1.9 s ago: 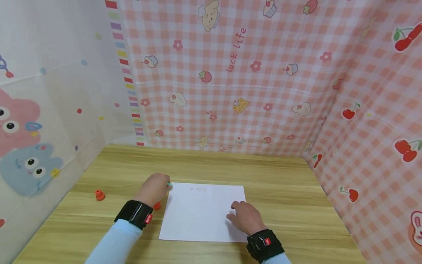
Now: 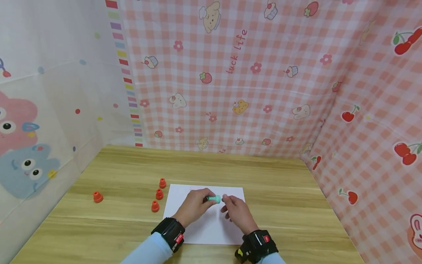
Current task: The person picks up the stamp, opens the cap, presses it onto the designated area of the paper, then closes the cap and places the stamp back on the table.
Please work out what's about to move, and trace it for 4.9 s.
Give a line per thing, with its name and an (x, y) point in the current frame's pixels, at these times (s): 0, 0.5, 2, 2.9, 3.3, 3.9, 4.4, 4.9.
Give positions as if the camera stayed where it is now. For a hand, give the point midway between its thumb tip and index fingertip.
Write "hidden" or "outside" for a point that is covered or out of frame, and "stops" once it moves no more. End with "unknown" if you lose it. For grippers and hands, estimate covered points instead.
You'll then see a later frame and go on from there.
mint green stamp: (214, 199) (216, 202) (215, 199) (212, 195) (203, 187) (190, 181) (185, 181) (184, 184)
left hand: (216, 198) (218, 200) (217, 197) (213, 193) (205, 185) (193, 179) (188, 181) (186, 184)

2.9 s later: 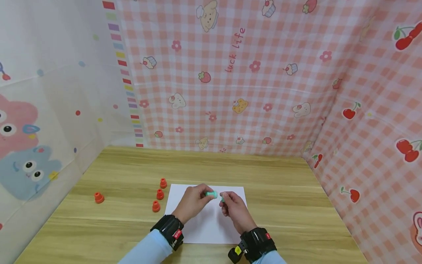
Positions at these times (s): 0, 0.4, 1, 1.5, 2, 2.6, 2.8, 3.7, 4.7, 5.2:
mint green stamp: (212, 194) (203, 186) (190, 180) (186, 181) (184, 183) (186, 187) (187, 188) hidden hidden hidden
left hand: (213, 192) (205, 184) (194, 179) (189, 181) (186, 184) stops

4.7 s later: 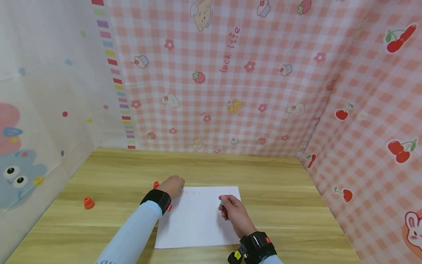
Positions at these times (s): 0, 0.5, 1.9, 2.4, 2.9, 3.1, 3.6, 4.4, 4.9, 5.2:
mint green stamp: hidden hidden (179, 183) (182, 190) (197, 197) (202, 199) (211, 201) stops
left hand: (182, 187) (182, 188) (182, 183) (185, 188) (198, 195) (204, 198) (212, 199) (215, 200) stops

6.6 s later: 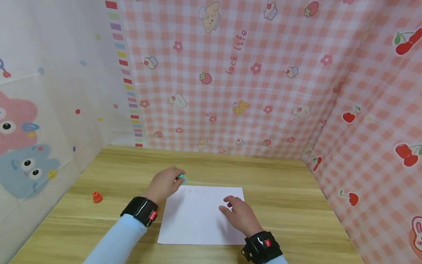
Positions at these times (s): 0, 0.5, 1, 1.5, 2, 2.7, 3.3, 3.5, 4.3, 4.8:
mint green stamp: (182, 178) (167, 174) (154, 178) (152, 184) (152, 187) stops
mint green stamp cap: (185, 181) (169, 176) (155, 181) (153, 187) (153, 189) stops
left hand: (185, 175) (171, 172) (157, 176) (156, 182) (155, 183) (140, 182) (117, 187) (109, 190) (105, 192) (121, 182)
right hand: (221, 201) (225, 208) (227, 211) stops

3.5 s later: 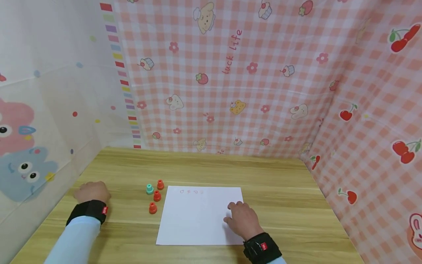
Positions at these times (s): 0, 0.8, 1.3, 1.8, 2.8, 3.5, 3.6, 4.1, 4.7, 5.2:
red stamp: hidden hidden hidden hidden (172, 180) (189, 189) (193, 190) (208, 199) (215, 204) (214, 203)
red stamp cap: hidden hidden hidden hidden (175, 181) (193, 189) (197, 191) (212, 200) (219, 205) (218, 204)
left hand: (107, 192) (103, 194) (119, 184) (141, 176) (175, 180) (193, 188) (195, 189) (209, 198) (217, 202) (218, 202)
right hand: (225, 211) (225, 212) (225, 212) (224, 212) (223, 209) (223, 205) (222, 204) (219, 199) stops

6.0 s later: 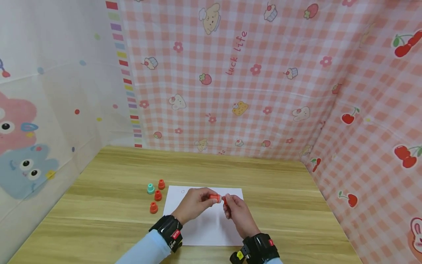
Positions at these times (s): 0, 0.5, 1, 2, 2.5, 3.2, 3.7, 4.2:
red stamp: (215, 197) (206, 192) (194, 186) (177, 184) (177, 187) stops
left hand: (217, 196) (207, 192) (197, 186) (178, 184) stops

